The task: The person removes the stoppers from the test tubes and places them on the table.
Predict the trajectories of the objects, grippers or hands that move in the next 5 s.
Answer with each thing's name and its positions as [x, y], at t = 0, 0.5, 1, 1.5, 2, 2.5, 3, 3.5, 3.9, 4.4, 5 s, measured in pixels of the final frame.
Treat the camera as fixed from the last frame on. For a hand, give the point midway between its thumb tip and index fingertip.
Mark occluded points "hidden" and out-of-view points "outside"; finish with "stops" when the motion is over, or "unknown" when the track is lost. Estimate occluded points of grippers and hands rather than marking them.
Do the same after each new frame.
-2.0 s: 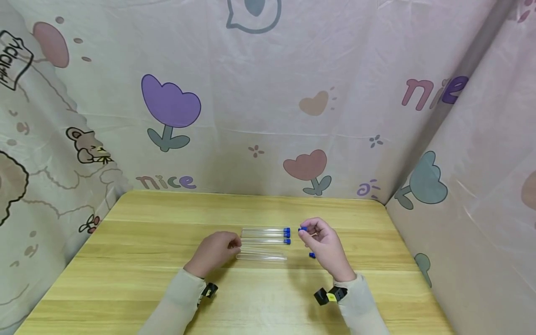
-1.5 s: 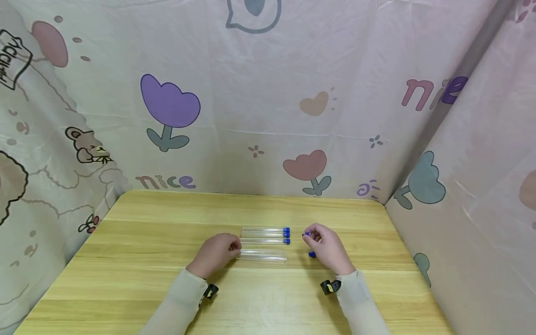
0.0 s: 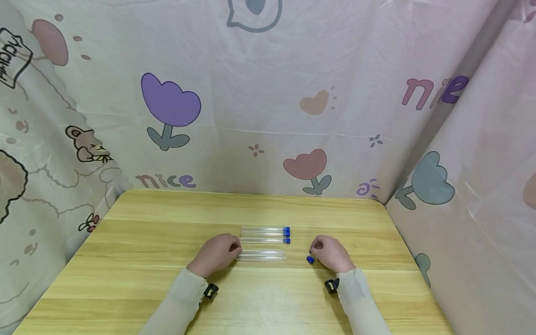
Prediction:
clear test tube: [264, 240] [264, 240] [264, 240] [264, 240] [264, 240] [263, 239] [263, 242] [261, 244] [256, 240] [265, 228] [271, 228]
blue stopper: [310, 260] [306, 263] [301, 268] stops
blue stopper: [286, 240] [286, 240] [286, 240] [286, 240] [286, 240] [287, 239] [287, 239] [285, 244] [282, 239] [294, 227] [306, 228]
left hand: [234, 254] [234, 255] [234, 255] [234, 251] [234, 245] [234, 245] [236, 248] [235, 247] [232, 245] [234, 234] [236, 232]
right hand: [307, 253] [303, 256] [301, 255] [305, 251] [306, 251] [309, 241] [309, 240] [307, 241] [306, 238] [297, 229] [303, 230]

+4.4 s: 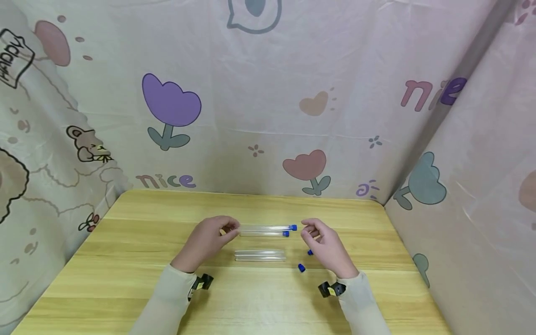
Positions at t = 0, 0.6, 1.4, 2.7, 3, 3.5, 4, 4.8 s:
blue stopper: [293, 227] [305, 228] stops
left hand: [234, 234] [236, 232] [238, 232] [241, 235] [242, 236] [233, 238] [244, 229] [240, 233]

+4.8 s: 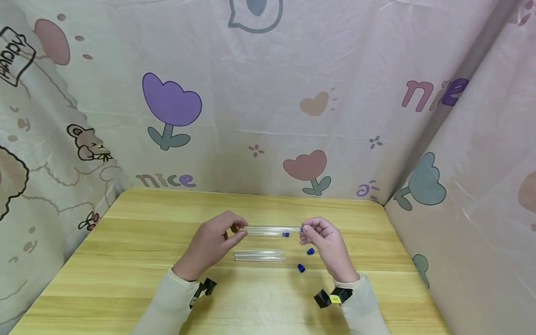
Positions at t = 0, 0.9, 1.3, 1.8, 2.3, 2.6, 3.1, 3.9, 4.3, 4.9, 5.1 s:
clear test tube: [272, 229] [271, 230] [272, 228] [272, 228] [270, 230] [271, 231] [270, 227] [264, 237] [261, 239] [257, 243] [256, 243]
left hand: [240, 233] [236, 233] [241, 231] [241, 232] [236, 237] [236, 236] [240, 232] [238, 233] [235, 233] [227, 236] [227, 239]

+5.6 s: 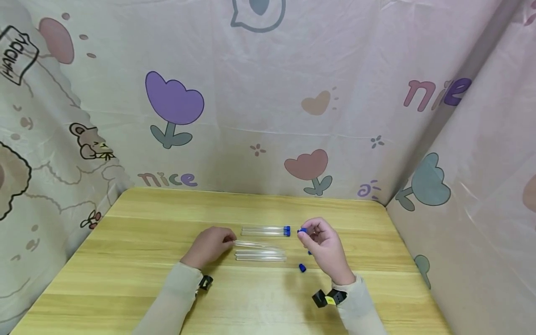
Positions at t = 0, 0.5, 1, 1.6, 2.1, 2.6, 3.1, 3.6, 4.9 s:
blue stopper: [302, 231] [300, 235] [307, 249] [307, 257] stops
left hand: [229, 245] [231, 249] [233, 249] [232, 249] [231, 242] [235, 228] [234, 235] [237, 233] [238, 227]
right hand: [296, 233] [293, 238] [298, 256] [301, 262] [289, 244] [292, 233] stops

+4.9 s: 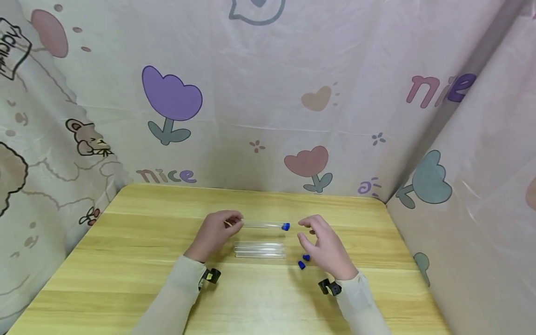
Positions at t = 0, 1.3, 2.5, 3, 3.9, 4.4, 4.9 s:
clear test tube: [260, 224] [277, 226] stops
blue stopper: [286, 227] [310, 227] [308, 227] stops
left hand: [237, 224] [246, 228] [245, 230] [245, 232] [235, 234] [247, 232] [243, 230]
right hand: [293, 232] [307, 228] [303, 230] [303, 230] [302, 230] [305, 227] [300, 227]

